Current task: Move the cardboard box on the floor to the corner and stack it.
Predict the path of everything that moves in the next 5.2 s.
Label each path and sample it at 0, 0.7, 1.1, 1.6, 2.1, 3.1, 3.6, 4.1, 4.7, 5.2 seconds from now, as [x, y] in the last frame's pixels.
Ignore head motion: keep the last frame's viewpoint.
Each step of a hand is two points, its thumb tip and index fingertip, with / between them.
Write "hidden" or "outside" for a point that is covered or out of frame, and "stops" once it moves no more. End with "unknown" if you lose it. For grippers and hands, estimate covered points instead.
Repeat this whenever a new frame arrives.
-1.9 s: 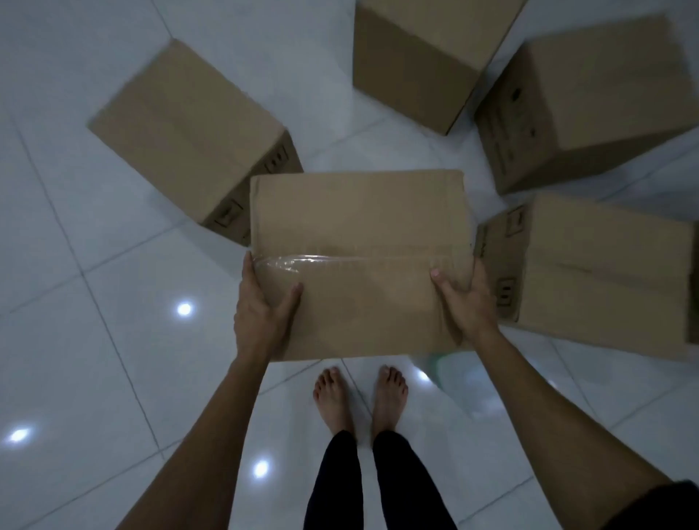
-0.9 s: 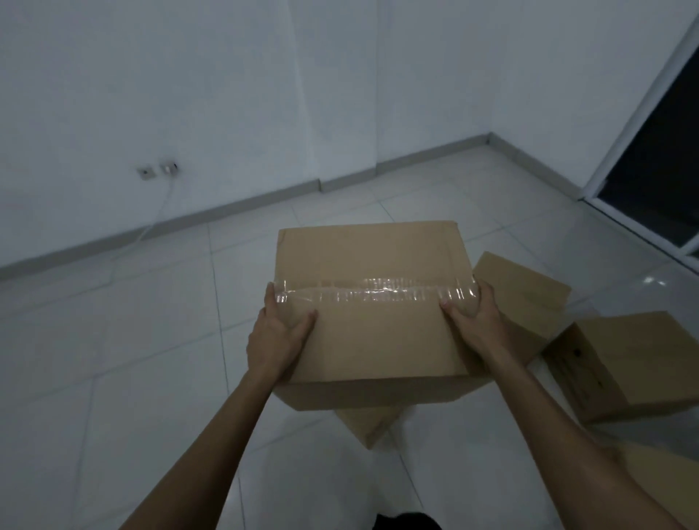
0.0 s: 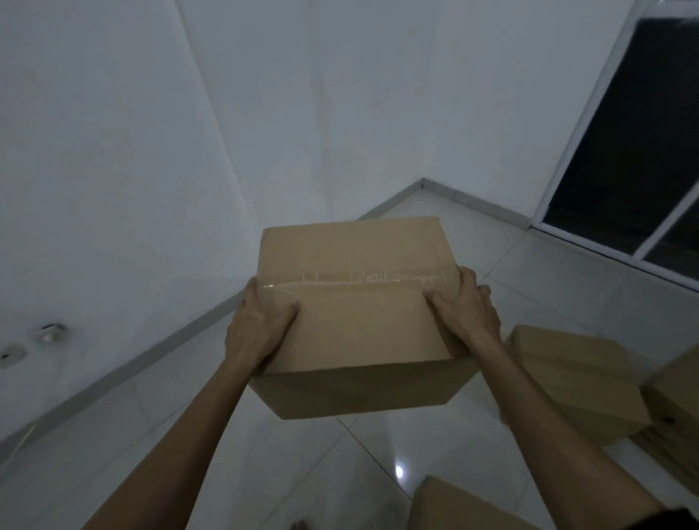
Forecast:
brown taped cardboard box: [360, 311] [380, 207] [406, 165] [425, 133] [434, 121] [428, 169] [423, 174] [425, 173] [428, 166] [429, 168]
left hand: [299, 298]/[255, 275] [341, 179]/[322, 164] [377, 140]/[360, 130] [402, 114]/[388, 110] [417, 112]/[400, 111] [423, 170]/[409, 172] [421, 176]/[407, 177] [424, 176]/[410, 177] [430, 173]/[417, 176] [437, 178]/[427, 180]
right hand: [429, 285]/[458, 269] [423, 190]/[451, 189] [443, 143]/[465, 144] [454, 114]/[472, 115] [456, 105]/[467, 104] [441, 163]/[443, 159] [436, 169]/[438, 164] [439, 168]/[439, 163] [443, 167]/[441, 164] [444, 174]/[442, 172]

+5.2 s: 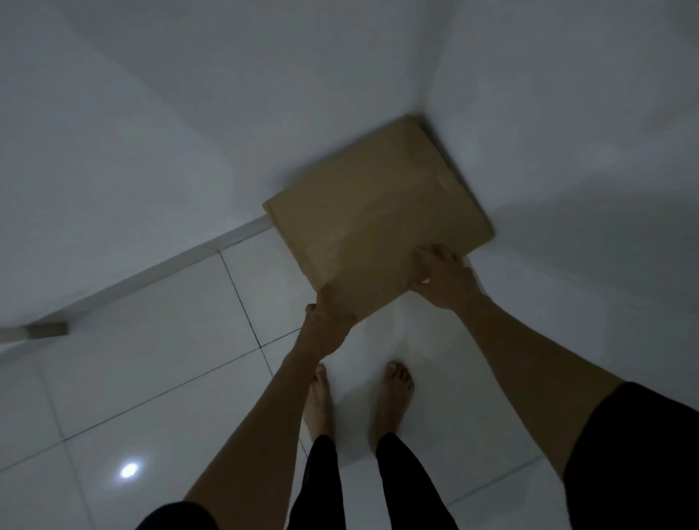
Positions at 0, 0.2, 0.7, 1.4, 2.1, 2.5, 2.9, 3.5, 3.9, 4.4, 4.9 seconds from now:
left hand: [352, 316]/[327, 287] [348, 327]/[325, 299] [393, 461]/[437, 294] unknown
right hand: [407, 281]/[420, 247] [417, 287]/[439, 248] outside unknown

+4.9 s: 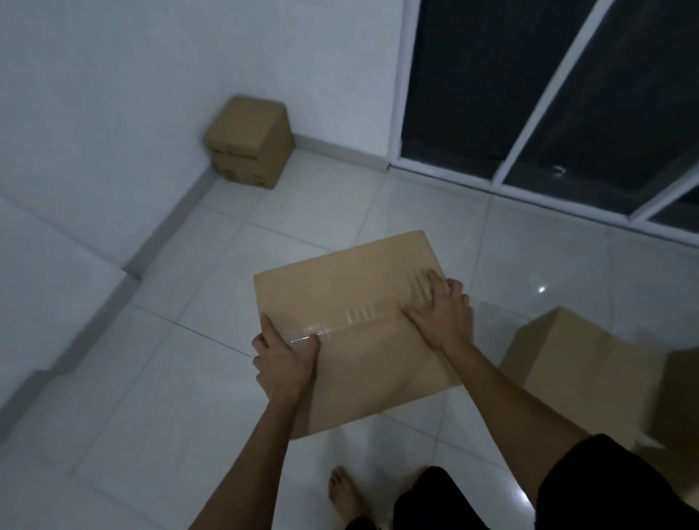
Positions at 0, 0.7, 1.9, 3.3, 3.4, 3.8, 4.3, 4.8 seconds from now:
brown taped cardboard box: [355, 331] [227, 207] [211, 182] [220, 187] stops
left hand: [315, 332]/[264, 314] [179, 209]/[125, 206] [188, 182]/[163, 186] [218, 105]/[221, 93] [239, 110]/[246, 97] [354, 182]/[373, 166] [480, 305]/[505, 288] [589, 333]/[600, 308]
right hand: [399, 300]/[430, 271] [249, 165]/[272, 143] [218, 158]/[226, 145] [250, 111]/[274, 102] [273, 121]/[301, 114] [384, 221]/[425, 229] [517, 347]/[570, 364] [654, 376]/[698, 382]

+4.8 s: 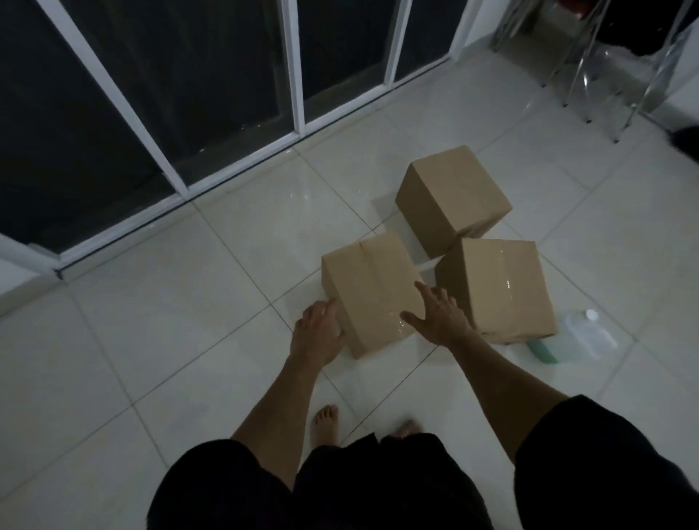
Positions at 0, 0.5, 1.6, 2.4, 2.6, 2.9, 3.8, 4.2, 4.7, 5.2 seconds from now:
brown taped cardboard box: [374, 293] [374, 293] [374, 299] [371, 298] [371, 299] [363, 309] [228, 400] outside outside outside
left hand: [345, 328]/[333, 295] [388, 312]/[360, 297] [373, 301]/[339, 307] [377, 312]/[345, 332] [374, 313]/[341, 331] [366, 324]/[329, 343] [174, 517]/outside outside outside outside
right hand: [400, 313]/[418, 282] [426, 286]/[428, 260] [372, 260]/[372, 238] [381, 267]/[385, 244] [381, 267]/[386, 246] [378, 273]/[382, 249] [214, 349]/[221, 282] outside outside outside

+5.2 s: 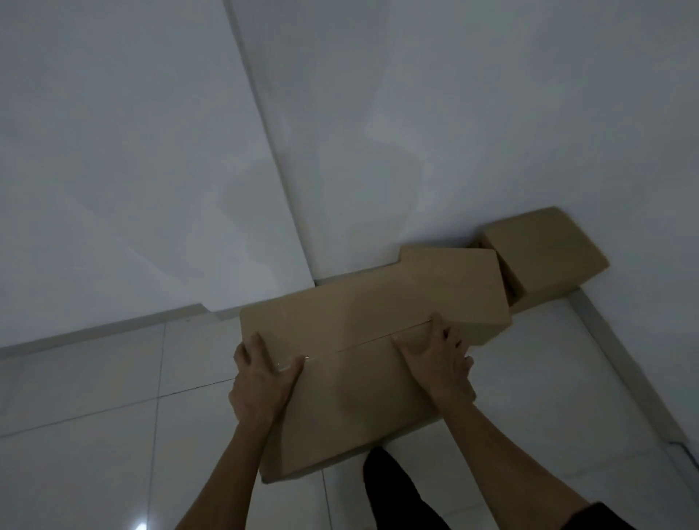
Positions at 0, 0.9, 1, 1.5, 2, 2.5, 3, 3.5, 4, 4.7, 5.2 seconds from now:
brown taped cardboard box: [349, 366] [346, 322] stops
left hand: [301, 354]/[256, 336] [325, 308]/[299, 290] [325, 312]/[299, 292] [342, 316]/[336, 299] [429, 282]/[439, 255] [554, 448]/[594, 415] outside unknown
right hand: [396, 334]/[439, 313] [373, 304]/[397, 289] [374, 307]/[397, 291] [391, 300]/[412, 286] [476, 316]/[508, 299] outside unknown

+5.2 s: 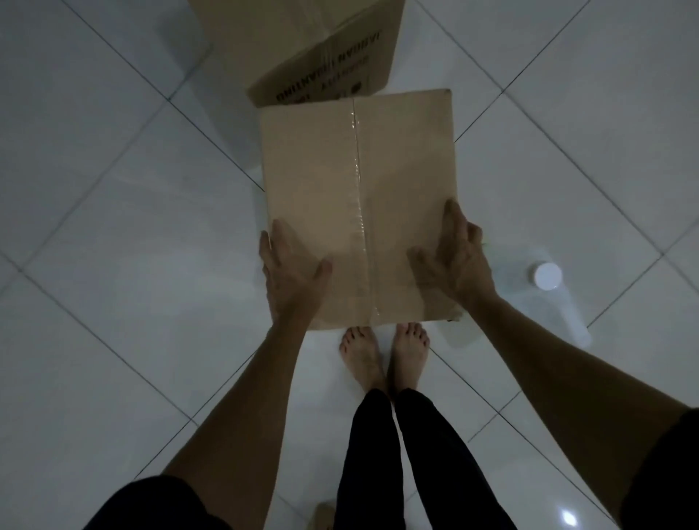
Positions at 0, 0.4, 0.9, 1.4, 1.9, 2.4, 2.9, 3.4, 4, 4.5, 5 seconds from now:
brown taped cardboard box: [360, 210] [358, 208] [289, 261] outside hidden hidden hidden outside outside outside outside
left hand: [335, 256]/[275, 225] [332, 253]/[269, 222] [211, 386]/[35, 341] unknown
right hand: [411, 247]/[453, 203] [411, 238]/[456, 189] [404, 290]/[482, 160] unknown

